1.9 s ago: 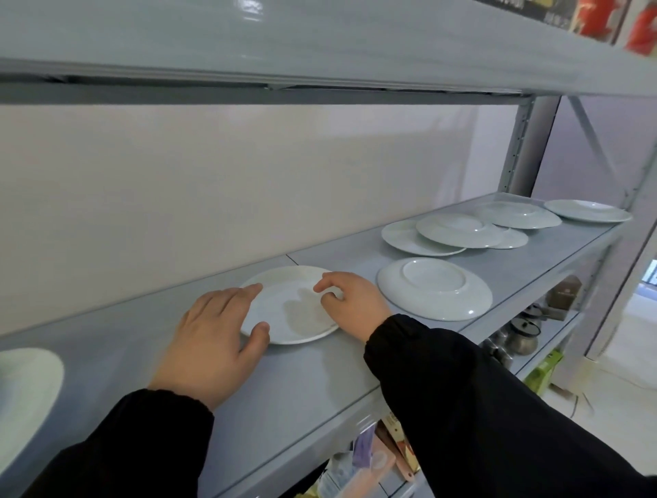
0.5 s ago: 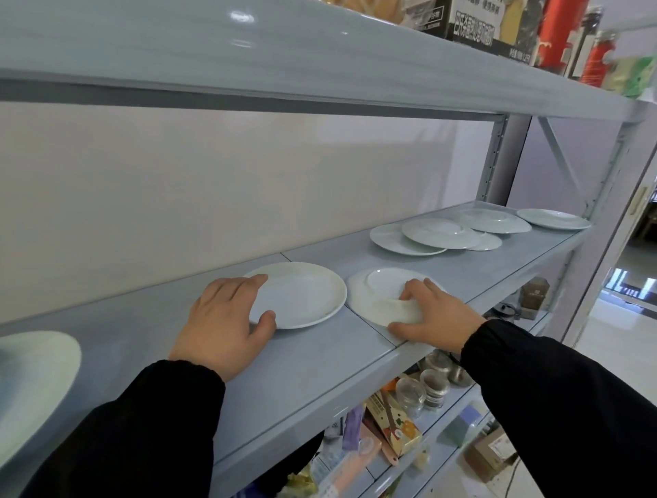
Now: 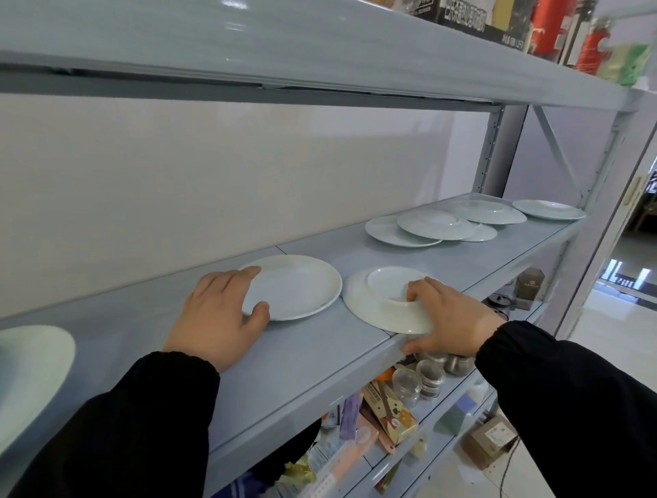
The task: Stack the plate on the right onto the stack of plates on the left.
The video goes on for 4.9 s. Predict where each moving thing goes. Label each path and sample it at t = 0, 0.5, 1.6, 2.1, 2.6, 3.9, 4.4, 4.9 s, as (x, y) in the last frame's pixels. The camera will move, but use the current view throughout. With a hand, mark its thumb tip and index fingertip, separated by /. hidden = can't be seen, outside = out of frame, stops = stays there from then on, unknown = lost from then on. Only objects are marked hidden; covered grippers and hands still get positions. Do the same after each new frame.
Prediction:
small white plate: (393, 298) (400, 267) (312, 273) (308, 275) (327, 271) stops
small white plate: (436, 224) (436, 224) (436, 224) (436, 224) (436, 224) (436, 224) (439, 223) (438, 203)
left hand: (261, 302)/(254, 268) (261, 300)/(255, 265) (260, 298)/(250, 260) (255, 297)/(248, 258) (256, 296)/(244, 259) (451, 251)/(442, 224) (449, 246)/(449, 212) (427, 209)/(429, 201)
right hand: (403, 351)/(408, 302) (428, 279)/(419, 262) (351, 268)/(353, 240) (343, 263)/(346, 236) (340, 260)/(341, 238) (468, 251)/(467, 215) (472, 244)/(469, 214) (481, 237)/(496, 198)

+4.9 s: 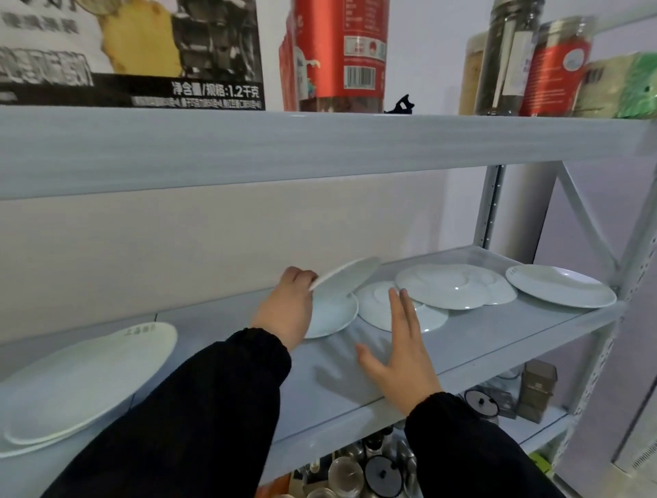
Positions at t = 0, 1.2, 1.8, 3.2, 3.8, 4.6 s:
small white plate: (344, 278) (26, 380) outside stops
small white plate: (328, 314) (328, 314) (328, 314) (310, 307) (307, 308) (107, 357)
left hand: (304, 292)/(315, 278) outside outside (202, 380)/(213, 357) (167, 381)/(184, 361) outside
right hand: (357, 345)/(390, 287) (123, 381)/(148, 320) (133, 386)/(148, 333) (292, 344)/(299, 316) (303, 335)/(297, 334) (101, 396)/(96, 393)

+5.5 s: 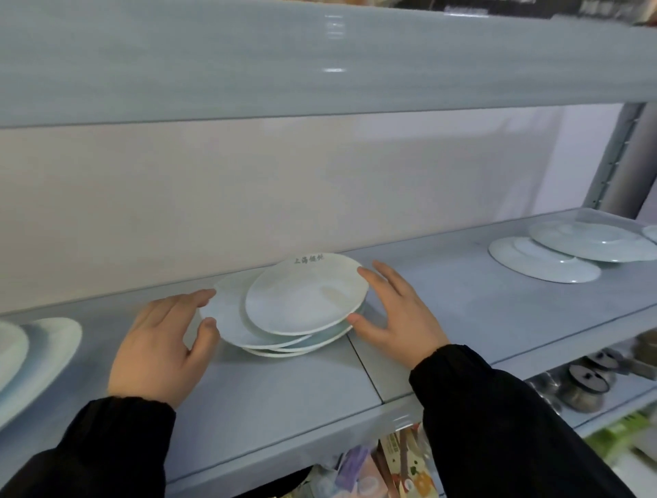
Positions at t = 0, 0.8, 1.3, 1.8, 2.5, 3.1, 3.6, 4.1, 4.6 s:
small white plate: (587, 240) (587, 240) (587, 240) (587, 240) (587, 238) (591, 238) (541, 199) (519, 252) (554, 251)
left hand: (207, 319)/(210, 296) (440, 305)/(449, 289) (487, 266)/(484, 257) (474, 261)/(467, 249) (470, 256)/(471, 249) (454, 258)/(462, 249) (455, 239)/(456, 217) (473, 250)/(459, 230) (482, 257)/(466, 236)
right hand: (351, 314)/(361, 267) (475, 281)/(479, 248) (540, 261)/(539, 239) (577, 256)/(564, 236) (592, 262)/(566, 235) (602, 264)/(571, 243) (545, 206)/(546, 194) (507, 253)/(490, 231) (512, 251)/(494, 239)

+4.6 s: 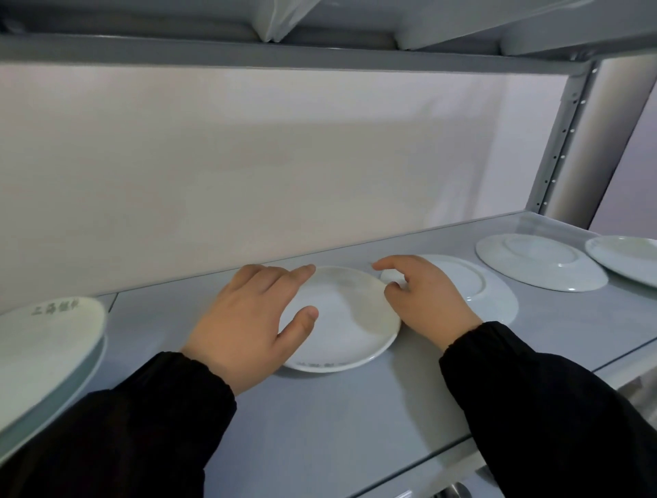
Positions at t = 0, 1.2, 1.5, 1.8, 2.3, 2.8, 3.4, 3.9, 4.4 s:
small white plate: (459, 290) (502, 351) (518, 374) (524, 368) (487, 245) (383, 262) (354, 300) stops
left hand: (310, 307)/(309, 267) (321, 317)/(318, 285) (322, 318)/(321, 284) (322, 316)/(320, 282) (314, 305)/(309, 278) (305, 298)/(299, 274) (295, 297)/(292, 269) (309, 304)/(303, 275) (319, 311)/(321, 281)
right hand: (394, 283)/(372, 265) (462, 401)/(449, 335) (493, 460)/(454, 351) (528, 421)/(462, 346) (537, 249)/(520, 203) (431, 287)/(423, 257) (406, 297)/(404, 247) (402, 279)/(409, 244) (400, 285)/(398, 255)

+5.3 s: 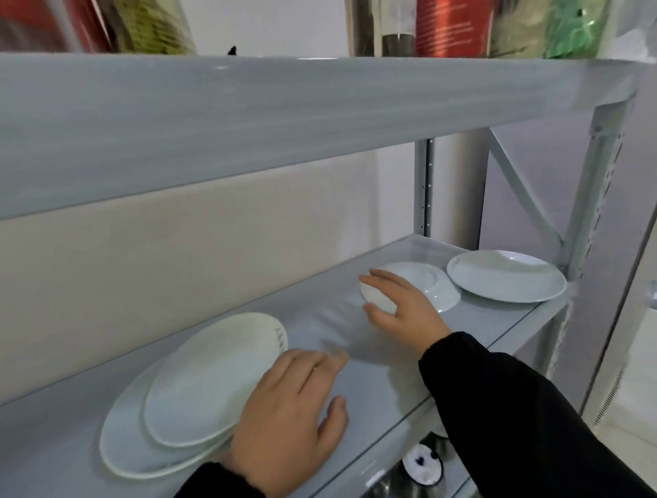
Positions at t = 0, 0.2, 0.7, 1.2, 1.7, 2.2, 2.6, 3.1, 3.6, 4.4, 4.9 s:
small white plate: (413, 287) (413, 287) (408, 285) (403, 309) (373, 362) (376, 352) (411, 383) (394, 357) (167, 350) (147, 392) (152, 392)
left hand: (336, 396)/(342, 356) (387, 358)/(383, 323) (437, 317)/(415, 278) (436, 329)/(410, 294) (435, 418)/(381, 372) (435, 413)/(386, 350) (420, 442)/(407, 404) (365, 412)/(368, 383) (105, 411)/(129, 372) (74, 419)/(72, 424) (78, 427)/(92, 387)
right hand: (368, 305)/(360, 278) (403, 285)/(392, 262) (428, 266)/(412, 252) (426, 269)/(410, 255) (412, 278)/(400, 264) (400, 292)/(387, 279) (403, 291)/(392, 281) (392, 308)/(381, 291) (330, 344)/(318, 333) (330, 359)/(335, 366) (332, 358)/(338, 360)

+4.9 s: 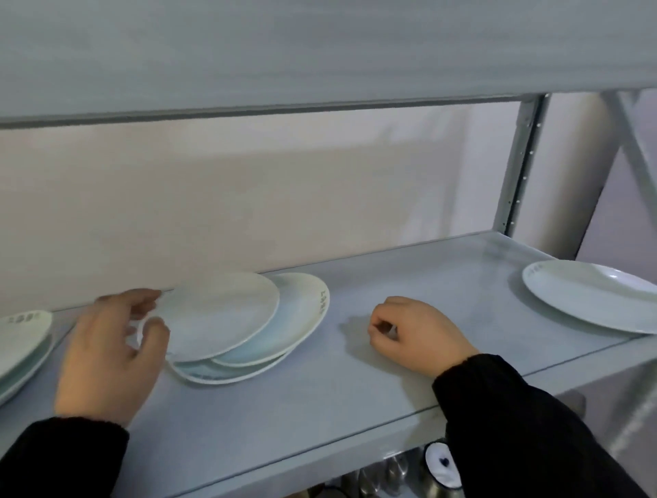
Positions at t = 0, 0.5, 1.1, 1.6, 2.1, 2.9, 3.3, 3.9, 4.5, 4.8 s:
small white plate: (595, 296) (595, 296) (595, 296) (601, 298) (558, 290) (427, 286) (427, 287) (421, 276) (296, 267) (295, 290)
left hand: (155, 323)/(169, 296) (393, 353)/(393, 354) (441, 311)/(438, 297) (444, 311)/(437, 297) (443, 308)/(438, 296) (434, 310)/(426, 301) (431, 327)/(431, 308) (403, 345)/(409, 327) (145, 293)/(157, 271) (143, 309)/(152, 288)
right hand: (372, 331)/(377, 335) (408, 317)/(413, 322) (462, 295)/(466, 302) (486, 291)/(493, 281) (474, 296)/(495, 310) (455, 313)/(437, 294) (454, 319)/(436, 301) (441, 295)/(434, 291) (316, 295)/(294, 289) (304, 312)/(287, 311)

